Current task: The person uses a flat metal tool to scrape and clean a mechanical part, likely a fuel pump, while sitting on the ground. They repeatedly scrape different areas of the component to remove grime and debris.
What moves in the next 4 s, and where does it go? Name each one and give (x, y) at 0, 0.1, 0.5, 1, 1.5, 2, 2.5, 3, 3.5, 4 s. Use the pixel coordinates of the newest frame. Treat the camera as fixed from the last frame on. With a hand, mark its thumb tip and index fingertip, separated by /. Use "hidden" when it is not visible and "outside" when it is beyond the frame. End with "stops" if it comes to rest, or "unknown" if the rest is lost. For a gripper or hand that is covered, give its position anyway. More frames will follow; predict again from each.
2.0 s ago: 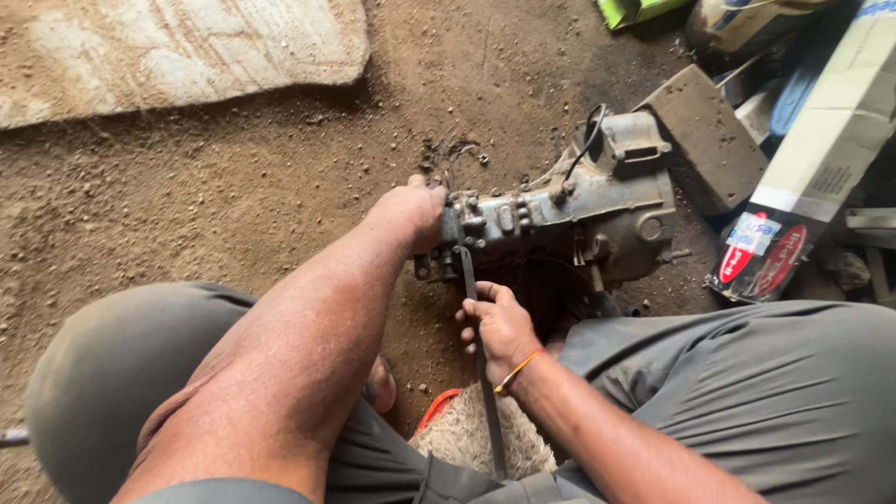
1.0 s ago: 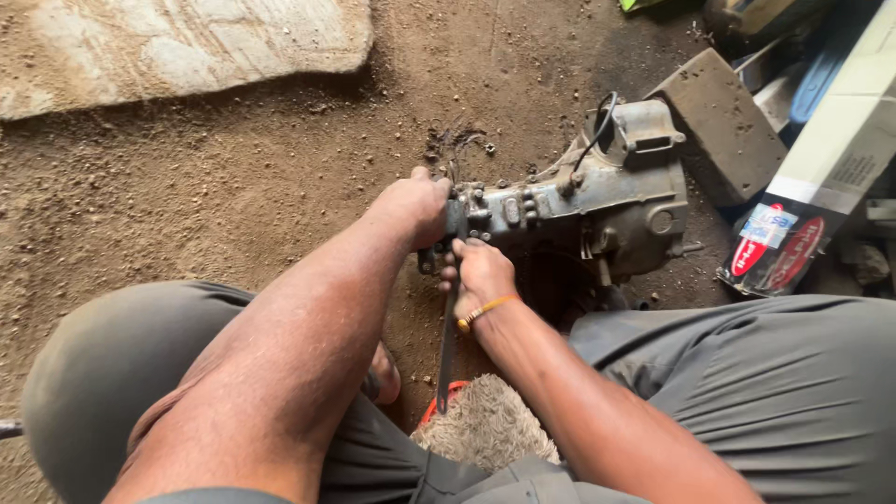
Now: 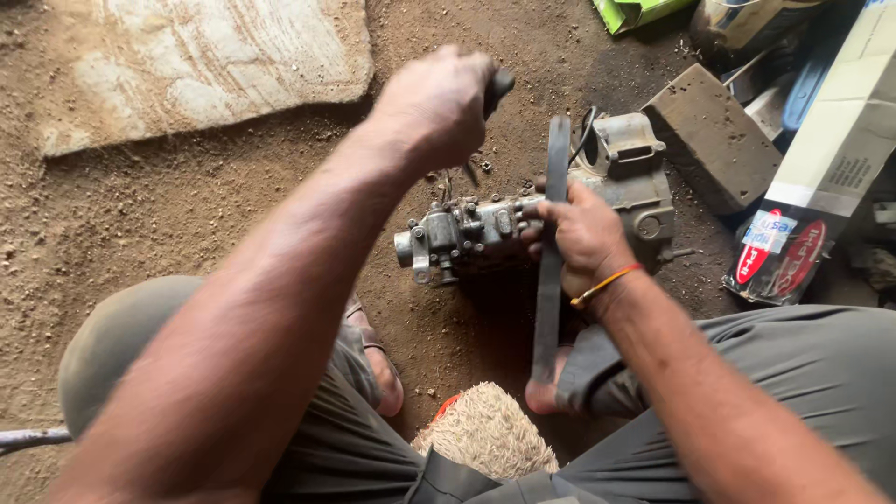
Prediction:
flat metal hacksaw blade: (552, 249) (561, 236) (564, 270) (535, 282) (562, 211) (508, 221) (514, 234) (540, 285) (519, 294) (518, 302)
dark cloth rag: (493, 92) (494, 91) (418, 217) (493, 177) (494, 212) (476, 245) (479, 234) (479, 234) (477, 236) (475, 223)
left hand: (480, 104)/(474, 100) (473, 106)/(473, 99) (455, 158)/(412, 156) (518, 110)/(499, 124) (454, 222)/(448, 219) (465, 293)/(454, 300) (474, 288)/(467, 293) (475, 287)/(470, 290) (477, 296)/(476, 300) (464, 324)/(455, 327)
right hand: (538, 206)/(537, 190) (543, 198)/(538, 179) (551, 219)/(541, 209) (513, 223)/(511, 232) (528, 185)/(535, 173) (489, 194)/(482, 183) (491, 201)/(486, 191) (522, 235)/(523, 199) (498, 248)/(484, 201) (485, 257)/(474, 215)

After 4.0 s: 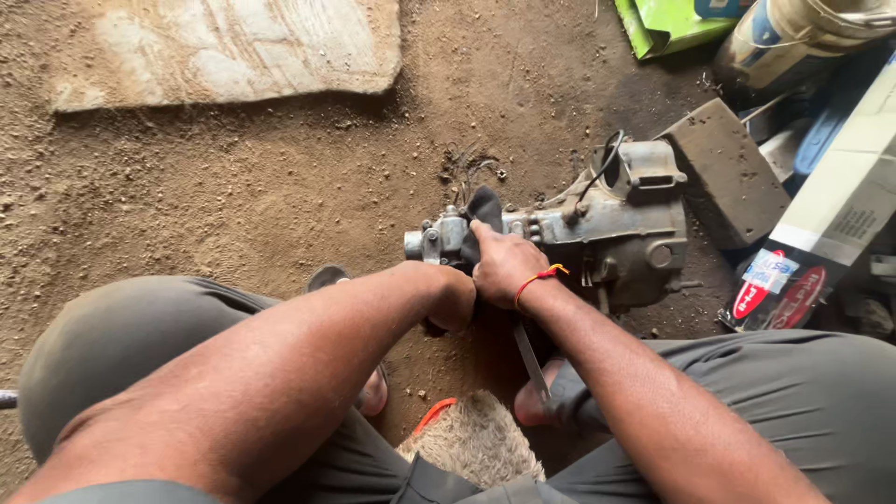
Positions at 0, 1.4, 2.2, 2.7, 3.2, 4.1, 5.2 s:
flat metal hacksaw blade: (514, 311) (534, 355) (530, 356) (518, 294) (512, 282) (515, 274) (523, 263)
dark cloth rag: (479, 227) (430, 300) (438, 293) (439, 284) (451, 277) (443, 281) (438, 285)
left hand: (457, 327)/(447, 329) (442, 244)/(439, 205) (443, 243)/(435, 199) (453, 243)/(438, 192) (445, 234)/(440, 204) stops
right hand: (486, 262)/(479, 219) (513, 294)/(498, 251) (508, 301)/(489, 266) (498, 246)/(490, 213) (491, 235)/(487, 213) (488, 233)/(477, 206) (490, 231)/(479, 202)

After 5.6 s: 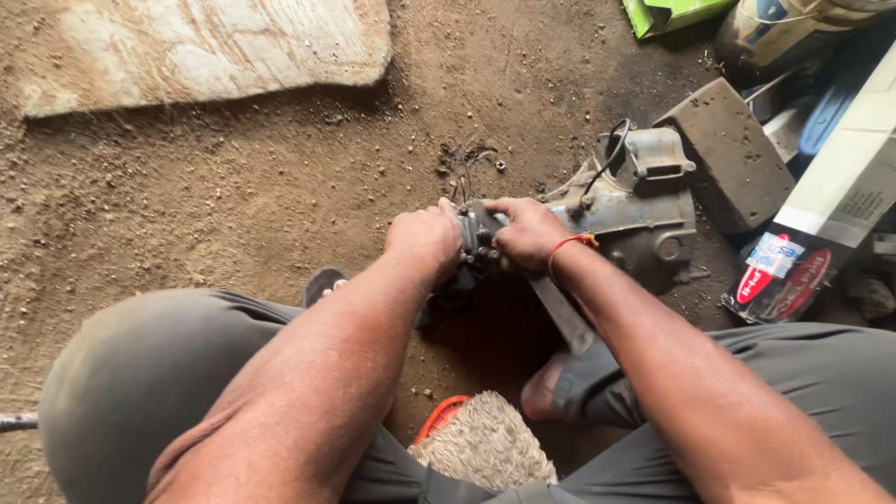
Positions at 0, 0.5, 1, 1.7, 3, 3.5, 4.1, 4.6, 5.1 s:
flat metal hacksaw blade: (538, 277) (549, 293) (690, 310) (685, 314) (543, 258) (597, 238) (604, 212) (611, 188) (605, 195)
dark cloth rag: (448, 291) (442, 290) (431, 308) (446, 318) (497, 58) (478, 110) (483, 160) (452, 144) (456, 143)
left hand: (447, 239)/(437, 198) (445, 241)/(435, 201) (454, 268)/(436, 233) (454, 276)/(438, 291) (482, 21)/(463, 40) (482, 44)/(460, 66) (491, 116)/(465, 122) (437, 134)/(395, 119) (437, 145)/(397, 128)
right hand: (502, 241)/(483, 208) (505, 261)/(482, 226) (618, 242)/(597, 174) (654, 243)/(652, 165) (506, 247)/(493, 224) (535, 231)/(528, 214) (548, 231)/(535, 211) (535, 212)/(536, 210) (512, 216)/(521, 218)

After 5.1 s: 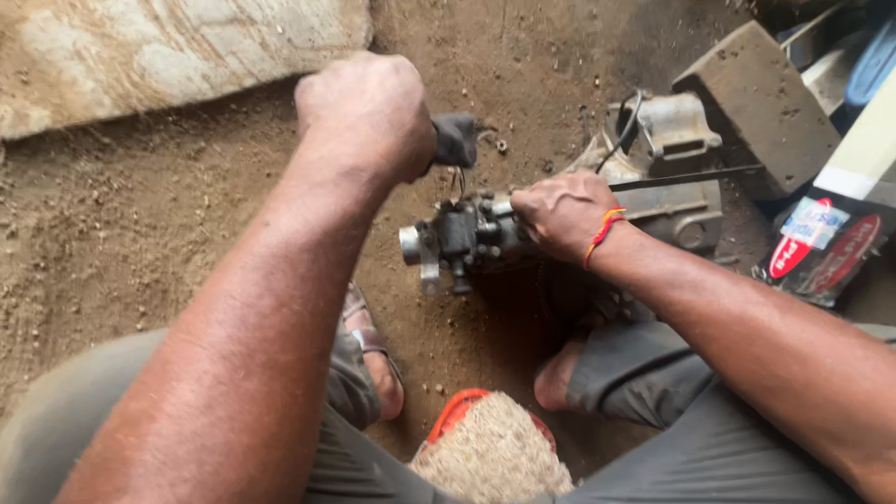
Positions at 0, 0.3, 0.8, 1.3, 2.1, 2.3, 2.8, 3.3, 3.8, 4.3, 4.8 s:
flat metal hacksaw blade: (623, 186) (622, 201) (615, 191) (607, 195) (620, 183) (610, 192) (622, 193) (633, 190) (619, 201) (611, 205) (765, 161)
dark cloth rag: (448, 141) (436, 141) (443, 141) (447, 141) (448, 142) (445, 141) (449, 143) (433, 160) (435, 154) (435, 145) (426, 141)
left hand: (427, 145)/(380, 129) (392, 144)/(358, 139) (409, 159)/(383, 160) (405, 159)/(389, 156) (410, 163)/(388, 161) (407, 166)/(393, 160) (410, 176)/(396, 177) (435, 251)/(415, 236) (422, 238)/(411, 227) (432, 208)/(428, 218) (467, 215)/(465, 215)
right hand: (518, 214)/(529, 214) (516, 207)/(533, 210) (510, 218)/(527, 216) (502, 218)/(515, 216) (504, 213)/(516, 207) (499, 211)/(513, 202) (510, 210)/(520, 197) (511, 213)/(529, 212) (508, 214)/(517, 213) (511, 212)/(521, 209) (624, 97)/(638, 107)

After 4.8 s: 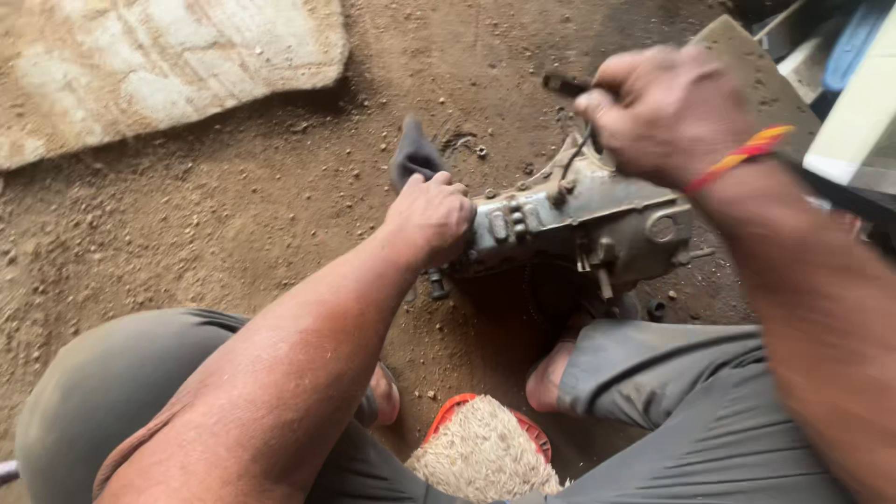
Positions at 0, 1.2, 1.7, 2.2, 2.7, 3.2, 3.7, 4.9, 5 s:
flat metal hacksaw blade: (728, 154) (869, 135) (728, 193) (685, 195) (573, 55) (621, 99) (572, 99) (470, 93) (464, 98)
dark cloth rag: (414, 158) (412, 158) (451, 174) (439, 179) (418, 204) (397, 249) hidden (390, 274) (387, 275)
left hand: (459, 225)/(458, 226) (461, 227)/(478, 213) (486, 108)/(467, 114) (468, 150)/(457, 118) (487, 111)/(475, 131) (412, 184)/(406, 183) (424, 208)/(424, 214) stops
right hand: (588, 104)/(605, 112) (703, 79)/(715, 82) (610, 151)/(606, 139) (552, 188)/(562, 178) (525, 148)/(541, 151) (521, 175)/(512, 162) (503, 170)/(504, 166) (468, 184)/(467, 181) (470, 184)/(469, 180)

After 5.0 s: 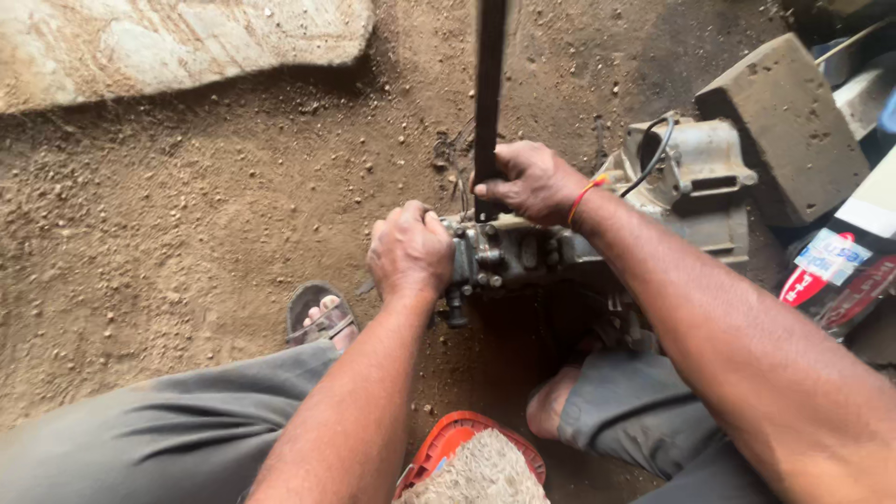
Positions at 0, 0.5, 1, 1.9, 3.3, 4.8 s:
flat metal hacksaw blade: (489, 87) (486, 78) (627, 106) (530, 246) (590, 254) (573, 169)
right hand: (480, 191)/(478, 185) (474, 194)/(474, 186) (503, 195)/(505, 183) (486, 228)/(482, 213) (495, 231)/(490, 221) (488, 213)/(485, 205)

